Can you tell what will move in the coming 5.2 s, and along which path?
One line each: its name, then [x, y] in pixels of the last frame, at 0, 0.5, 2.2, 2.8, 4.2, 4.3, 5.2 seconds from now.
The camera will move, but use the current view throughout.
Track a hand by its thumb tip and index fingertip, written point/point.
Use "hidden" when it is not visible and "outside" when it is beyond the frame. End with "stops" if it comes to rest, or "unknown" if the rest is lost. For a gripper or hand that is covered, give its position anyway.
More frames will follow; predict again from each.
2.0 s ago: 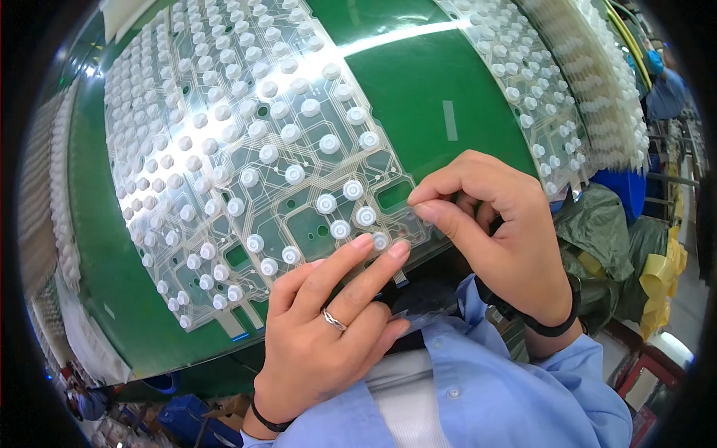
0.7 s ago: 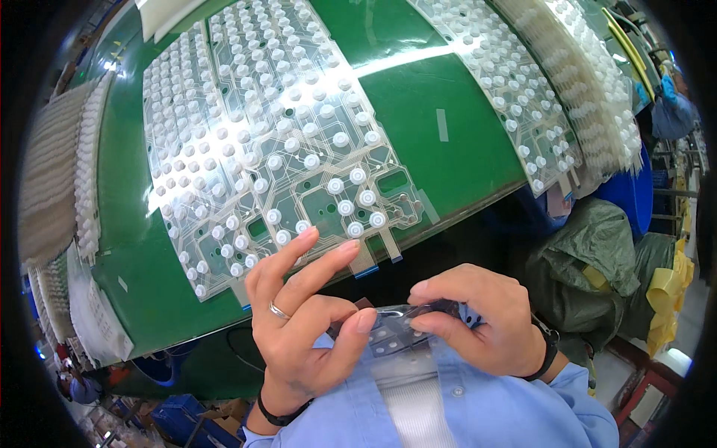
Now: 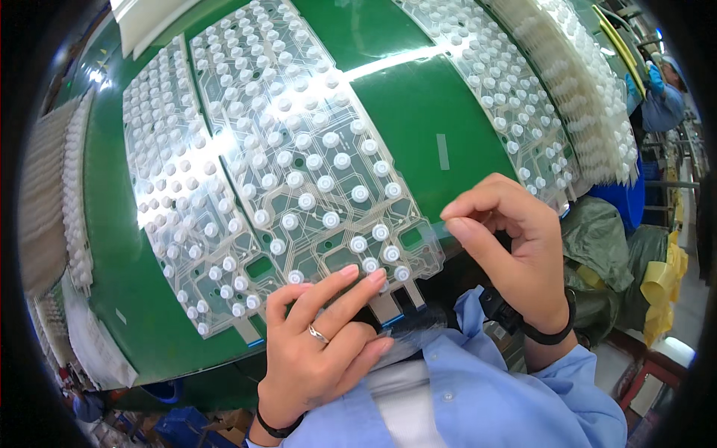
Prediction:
keyboard membrane sheet with white domes: [300, 140] [291, 122] [294, 128] [314, 134] [500, 75] stops
keyboard membrane sheet with white domes: [179, 179] [179, 179] [179, 179] [179, 179] [179, 179] [179, 179] [229, 186]
clear film of metal dome stickers: [412, 330] [404, 339] [417, 332] [421, 335] [384, 373] [364, 368] [383, 332]
left hand: [382, 342]/[356, 343] [385, 344]/[356, 346] [392, 346]/[360, 348] [393, 356]/[369, 356] [385, 363]/[351, 360] [383, 362]/[343, 359] [367, 357]/[328, 357]
right hand: [454, 222]/[450, 215] [410, 225]/[399, 213] [431, 215]/[429, 207] [459, 289]/[457, 295] [382, 371]/[376, 364] [386, 371]/[382, 371] [371, 254]/[370, 249]

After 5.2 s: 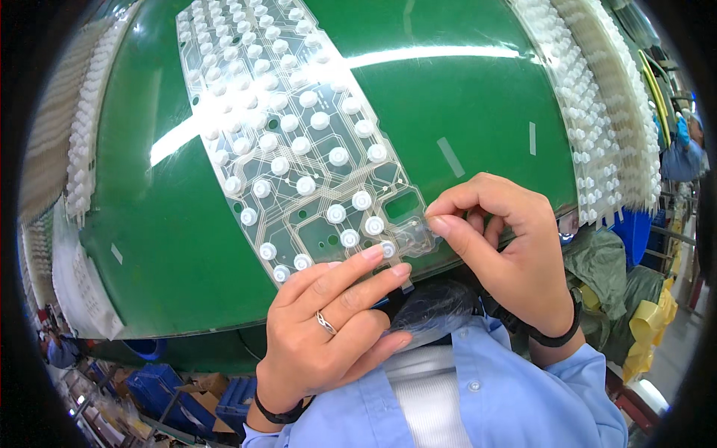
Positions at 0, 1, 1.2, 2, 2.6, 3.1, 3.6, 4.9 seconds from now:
keyboard membrane sheet with white domes: [280, 123] [282, 117] [284, 117] [281, 120] [281, 120] [289, 102] [283, 106] [391, 154]
clear film of metal dome stickers: [431, 308] [426, 304] [429, 306] [419, 338] [431, 344] [437, 320] [434, 320] [457, 375]
left hand: [410, 335]/[366, 331] [404, 326]/[367, 329] [404, 328]/[368, 332] [430, 358]/[403, 327] [419, 352]/[383, 348] [400, 344]/[355, 337] [399, 344]/[352, 340] [414, 374]/[393, 360]
right hand: [442, 222]/[442, 215] [448, 243]/[435, 218] [450, 243]/[438, 223] [451, 343]/[447, 320] [451, 365]/[459, 358] [444, 194]/[444, 188] [441, 197]/[437, 190] [475, 281]/[458, 279]

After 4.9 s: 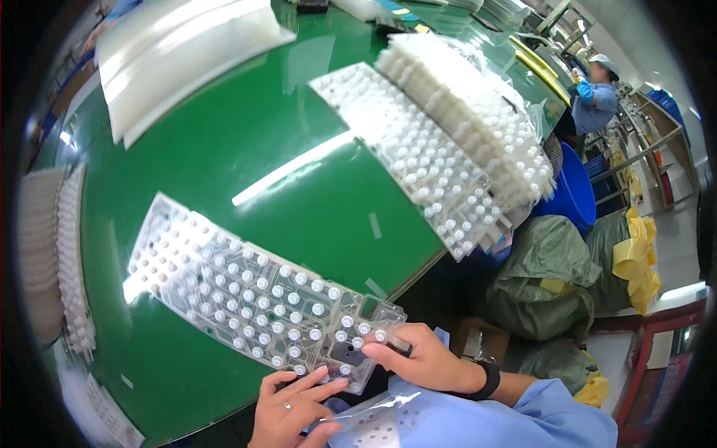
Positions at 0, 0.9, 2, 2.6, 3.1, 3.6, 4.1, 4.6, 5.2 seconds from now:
keyboard membrane sheet with white domes: [252, 297] [404, 158] [482, 109] [490, 106] stops
clear film of metal dome stickers: [381, 420] [334, 370] hidden [113, 417] stops
thin stack of keyboard membrane sheets: [72, 263] [72, 263] [72, 263] [72, 263] [72, 263] [72, 263] [72, 263] [66, 258] [104, 276]
keyboard membrane sheet with white domes: hidden hidden hidden hidden hidden hidden [127, 255] [181, 273] [192, 233]
left hand: [340, 426]/[326, 421] [289, 396]/[285, 394] unknown
right hand: [371, 349]/[365, 350] [492, 225]/[496, 204] [534, 213]/[540, 189] unknown

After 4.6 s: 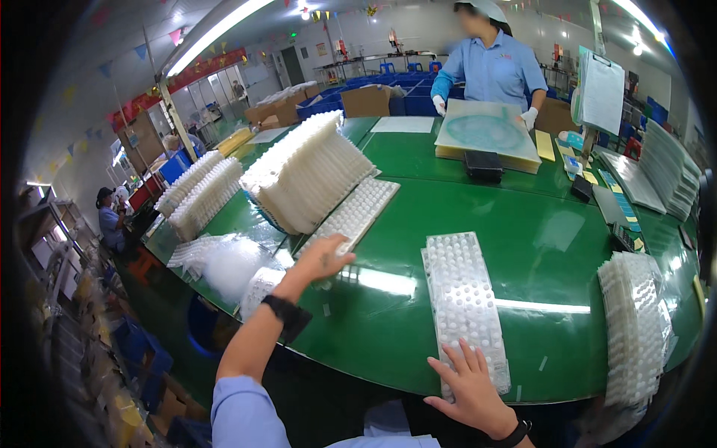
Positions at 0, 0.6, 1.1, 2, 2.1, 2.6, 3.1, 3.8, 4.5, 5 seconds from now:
clear film of metal dome stickers: [260, 291] [260, 291] [260, 291] [260, 291] [260, 291] [260, 291] [260, 291] [260, 291] [260, 291] [280, 291]
thin stack of keyboard membrane sheets: [353, 221] [385, 261] [387, 261] [380, 253] stops
keyboard membrane sheet with white domes: [465, 308] [471, 297] [478, 306] [527, 275] [506, 296] [485, 304] [486, 311] [530, 319] stops
keyboard membrane sheet with white domes: hidden hidden hidden hidden [515, 310] [501, 306] [483, 311] stops
keyboard membrane sheet with white domes: hidden hidden hidden [456, 294] [446, 291] [429, 288] [431, 291] [423, 293] [430, 291] [430, 291]
left hand: [352, 262]/[348, 246] [387, 316]/[375, 291] [366, 328]/[367, 298] [431, 380]/[442, 358] [421, 376]/[430, 355] [415, 373]/[418, 354] [416, 367]/[417, 352] [432, 391]/[443, 365] [387, 361]/[386, 325] [290, 321]/[283, 305]
right hand: [428, 401]/[432, 364] [438, 377]/[460, 339] [451, 390]/[462, 351] [524, 364]/[523, 340] [484, 378]/[480, 356] [450, 384]/[458, 367] [512, 352]/[503, 343] [494, 404]/[504, 387] [495, 386]/[508, 356] [497, 386]/[513, 358]

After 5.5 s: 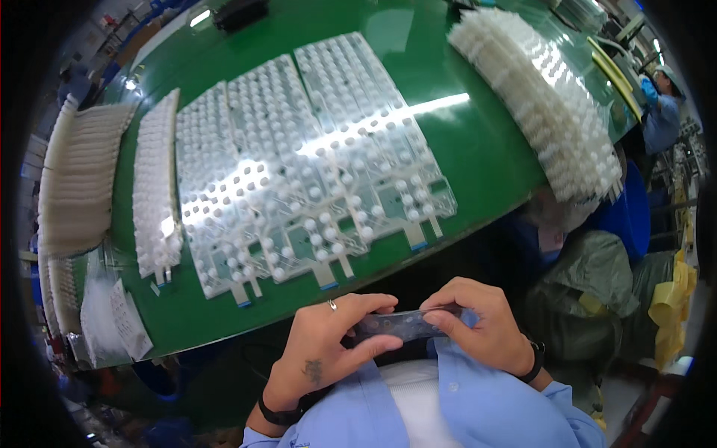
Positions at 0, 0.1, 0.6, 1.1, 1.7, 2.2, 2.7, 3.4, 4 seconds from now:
clear film of metal dome stickers: [401, 326] [410, 324] [413, 322] [411, 339] [420, 317] [421, 281] [419, 283] [426, 343] [428, 351]
left hand: [393, 343]/[385, 304] [390, 342]/[385, 315] [405, 347]/[399, 313] [398, 334]/[384, 329] [400, 334]/[385, 327] [389, 291]/[373, 291] [401, 301]/[385, 299] [392, 339]/[386, 338] [397, 350]/[389, 339]
right hand: [426, 322]/[426, 306] [432, 326]/[432, 306] [444, 322]/[443, 312] [440, 327]/[435, 321] [456, 306]/[451, 285] [479, 266]/[482, 248] [441, 288]/[435, 263] [421, 325]/[416, 316] [410, 324]/[401, 316]

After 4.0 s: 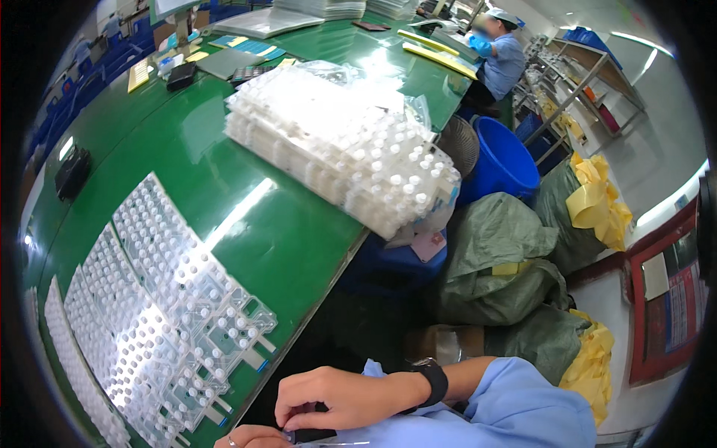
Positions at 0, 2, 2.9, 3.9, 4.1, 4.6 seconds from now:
clear film of metal dome stickers: [325, 441] hidden [296, 411] [288, 416] [287, 413] [323, 382]
keyboard membrane sheet with white domes: [185, 263] [197, 281] [195, 281] [196, 288] stops
small clear metal dome sticker: hidden hidden hidden [277, 407] [275, 400] [304, 323]
right hand: [295, 427]/[285, 424] [278, 297]/[276, 294] [280, 297]/[277, 293] [315, 406]/[307, 383] [318, 400]/[314, 387] [314, 313]/[311, 308]

